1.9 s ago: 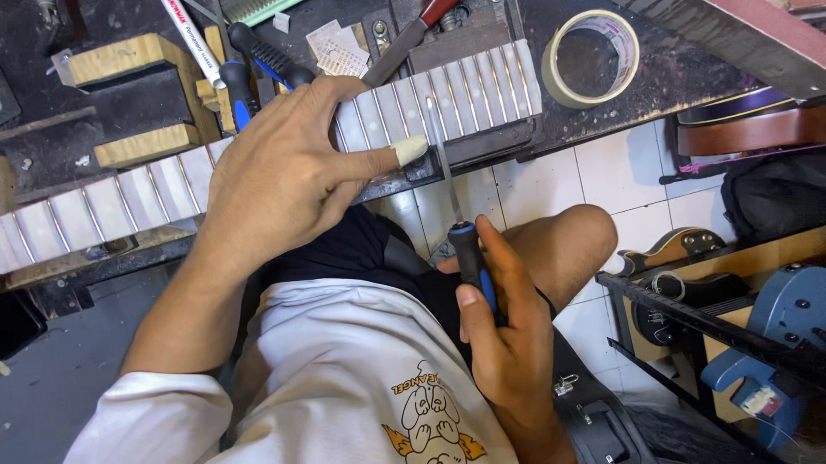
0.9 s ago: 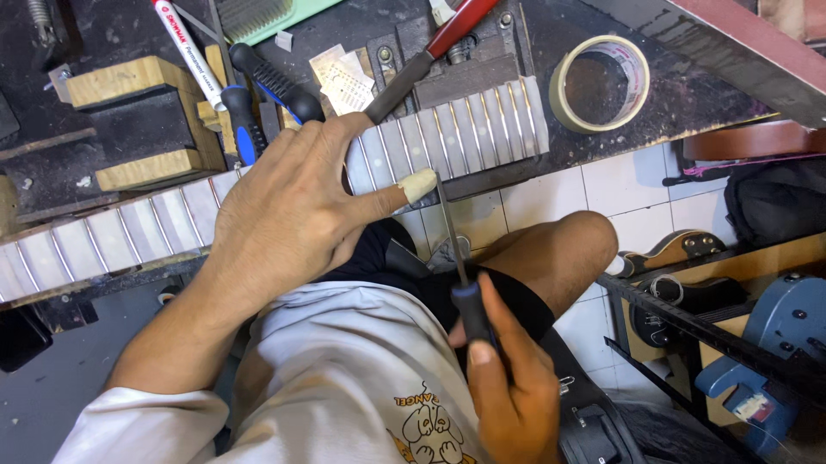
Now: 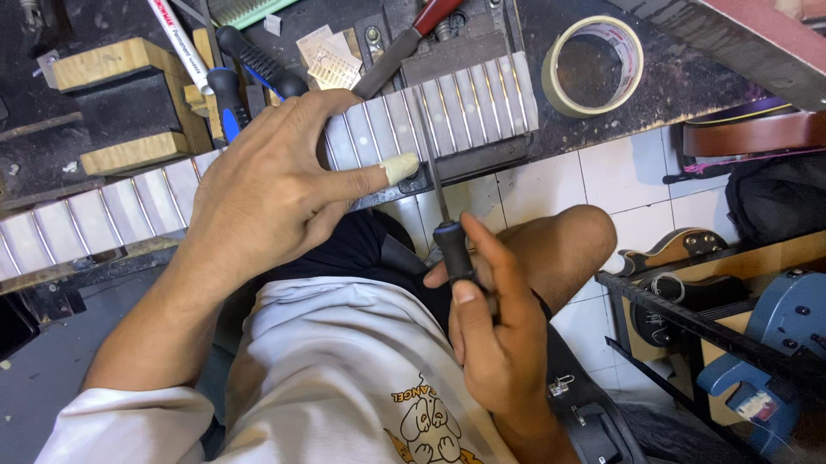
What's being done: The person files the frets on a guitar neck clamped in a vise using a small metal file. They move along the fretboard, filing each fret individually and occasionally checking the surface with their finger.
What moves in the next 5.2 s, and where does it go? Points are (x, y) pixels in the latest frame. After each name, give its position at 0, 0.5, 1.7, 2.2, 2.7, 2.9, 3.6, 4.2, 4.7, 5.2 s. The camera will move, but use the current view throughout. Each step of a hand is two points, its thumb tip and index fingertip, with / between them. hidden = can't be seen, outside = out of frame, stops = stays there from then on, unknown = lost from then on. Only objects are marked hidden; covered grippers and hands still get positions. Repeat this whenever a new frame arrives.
small metal file with black and blue handle: (445, 218) (445, 203) (434, 213) (434, 171) (440, 210) (448, 267) (425, 174) (431, 189) (424, 162) (423, 152)
left hand: (368, 176)/(391, 172) (362, 172)/(405, 158) (349, 172)/(420, 158) (358, 180)/(400, 165) (364, 177)/(387, 173) (361, 176)/(400, 164) (364, 172)/(395, 143) (368, 170)/(401, 128) (364, 164)/(406, 119) (364, 170)/(394, 120)
right hand: (469, 284)/(474, 218) (465, 263)/(465, 202) (439, 278)/(450, 228) (440, 237)/(450, 172) (450, 278)/(464, 215) (453, 319)/(463, 269) (435, 254)/(442, 186) (445, 264)/(450, 203) (438, 238)/(445, 166) (445, 233)/(451, 162)

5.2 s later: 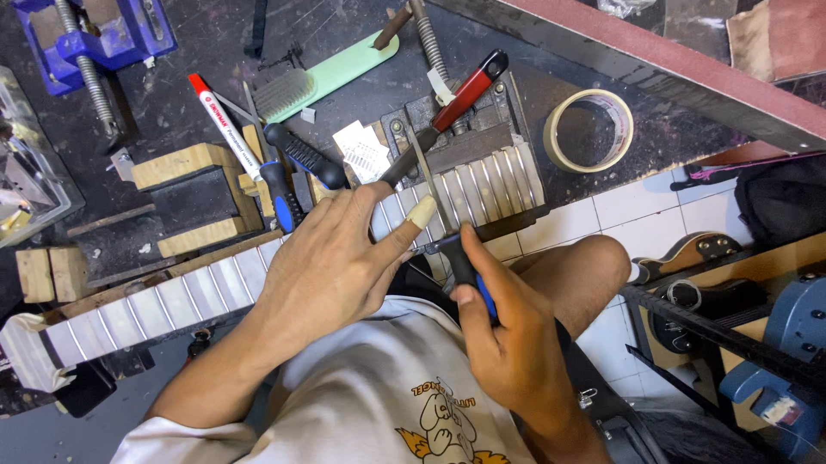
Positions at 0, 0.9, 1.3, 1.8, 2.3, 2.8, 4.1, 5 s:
small metal file with black and blue handle: (448, 231) (456, 265) (474, 313) (477, 317) (469, 287) (472, 314) (469, 321) (477, 338)
left hand: (399, 248)/(423, 206) (400, 251)/(442, 228) (394, 262)/(418, 244) (397, 261)/(417, 244) (388, 255)/(428, 241) (395, 252)/(435, 235) (406, 255)/(420, 226) (402, 256)/(422, 251)
right hand: (471, 298)/(473, 238) (481, 335)/(479, 282) (489, 361)/(491, 309) (492, 361)/(490, 308) (484, 341)/(491, 290) (478, 353)/(484, 316) (463, 361)/(468, 331) (482, 377)/(490, 356)

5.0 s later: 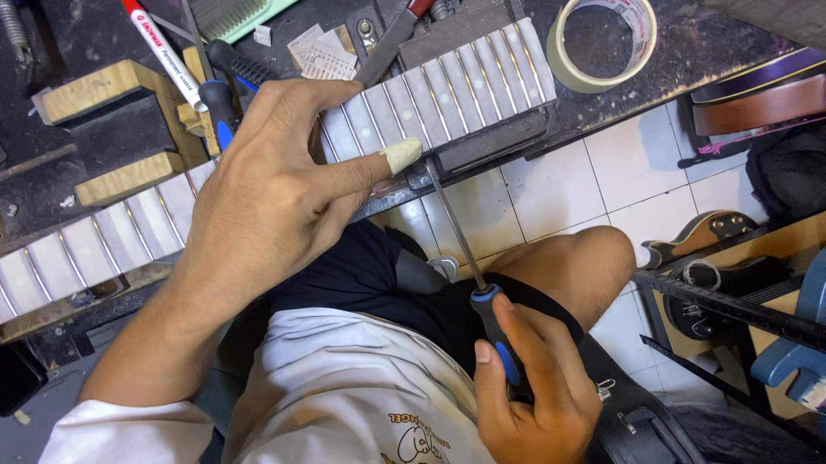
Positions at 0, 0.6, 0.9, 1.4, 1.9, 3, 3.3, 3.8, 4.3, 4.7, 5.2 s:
small metal file with black and blue handle: (481, 284) (471, 259) (454, 208) (478, 259) (468, 246) (469, 250) (458, 226) (438, 175) (444, 192) (450, 206) (423, 152)
left hand: (377, 166)/(403, 159) (362, 175)/(420, 151) (363, 181)/(417, 149) (360, 169)/(423, 137) (375, 174)/(418, 144) (364, 169)/(413, 140) (362, 162)/(410, 126) (377, 168)/(403, 129) (369, 161)/(395, 129) (373, 168)/(396, 123) (369, 164)/(388, 124)
right hand: (490, 334)/(500, 305) (481, 319)/(486, 281) (474, 280)/(477, 233) (493, 309)/(494, 267) (481, 306)/(486, 260) (489, 304)/(491, 255) (459, 283)/(467, 224) (449, 259)/(460, 204) (461, 270)/(440, 207) (474, 277)/(459, 222) (431, 248)/(438, 170)

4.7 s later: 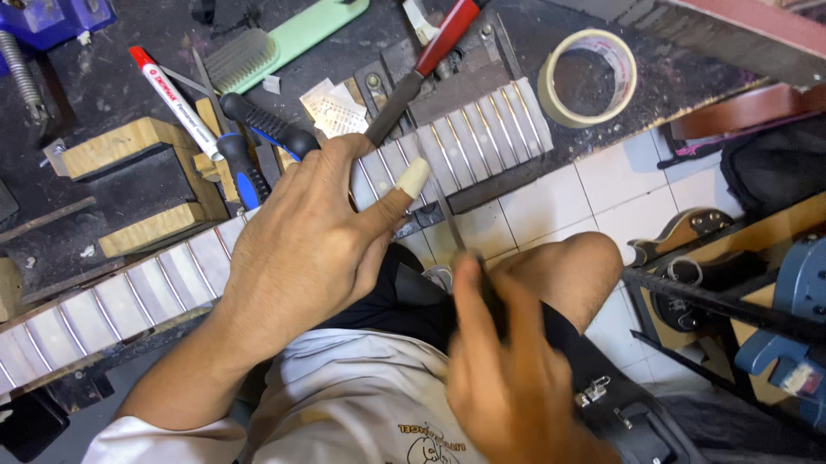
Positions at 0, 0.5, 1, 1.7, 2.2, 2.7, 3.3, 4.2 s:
small metal file with black and blue handle: (462, 250) (434, 200) (475, 283) (448, 224) (473, 284) (466, 270) (482, 299) (468, 278)
left hand: (389, 217)/(409, 176) (386, 214)/(402, 178) (382, 215)/(426, 179) (389, 213)/(402, 195) (391, 212)/(405, 185) (398, 227)/(405, 209) (392, 219)/(422, 191) (381, 225)/(419, 200)
right hand: (487, 314)/(471, 265) (445, 286)/(448, 217) (480, 335)/(485, 290) (462, 302)/(456, 240) (483, 334)/(468, 287) (476, 324)/(478, 286) (481, 341)/(484, 303) (473, 335)/(481, 292)

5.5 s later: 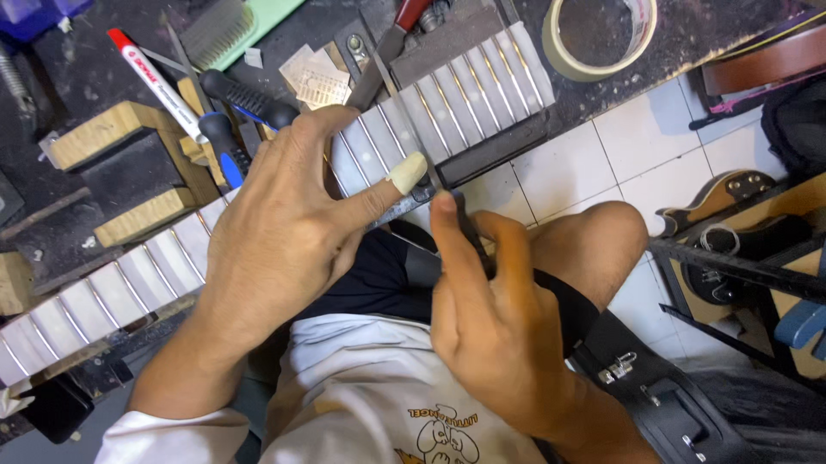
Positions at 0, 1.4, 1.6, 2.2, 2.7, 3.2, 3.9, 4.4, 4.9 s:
small metal file with black and blue handle: (443, 189) (450, 204) (465, 249) (469, 238) (459, 225) (491, 277) (434, 169) (453, 159) (467, 230)
left hand: (371, 197)/(416, 166) (370, 188)/(413, 161) (368, 193)/(417, 167) (368, 195)/(413, 168) (372, 196)/(406, 166) (380, 194)/(425, 160) (383, 193)/(417, 155) (384, 193)/(403, 149) (381, 183)/(404, 137)
right hand: (471, 276)/(447, 222) (473, 277)/(476, 222) (483, 309)/(486, 256) (489, 305)/(486, 260) (476, 289)/(471, 238) (512, 328)/(503, 290) (456, 246)/(450, 177) (467, 236)/(463, 166) (502, 297)/(485, 236)

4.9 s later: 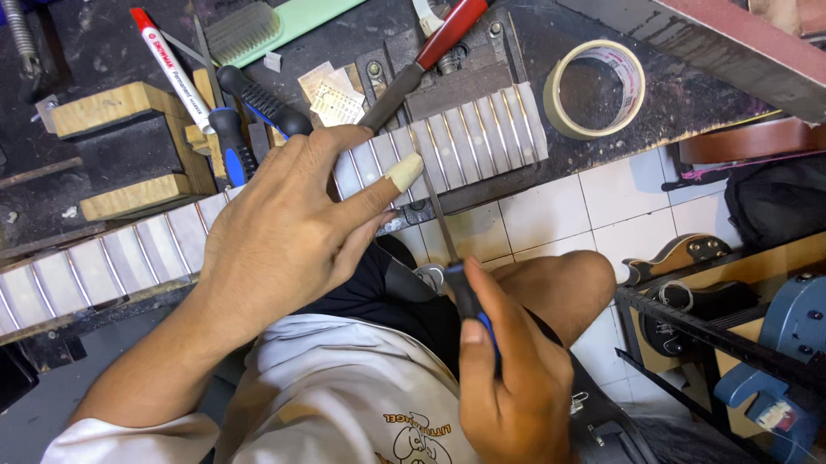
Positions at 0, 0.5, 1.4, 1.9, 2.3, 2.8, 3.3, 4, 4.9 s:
small metal file with black and blue handle: (453, 259) (448, 235) (438, 198) (438, 200) (436, 201) (455, 244) (466, 271) (436, 198) (454, 268)
left hand: (379, 203)/(408, 165) (382, 199)/(405, 162) (382, 199)/(413, 158) (363, 199)/(415, 159) (370, 200)/(407, 164) (366, 200)/(412, 162) (384, 208)/(402, 176) (386, 203)/(384, 167) (382, 200)/(377, 190)
right hand: (476, 327)/(468, 268) (459, 293)/(457, 233) (459, 270)/(458, 205) (457, 275)/(456, 209) (462, 279)/(461, 210) (487, 308)/(482, 241) (493, 325)/(482, 265) (457, 272)/(456, 207) (457, 327)/(459, 280)

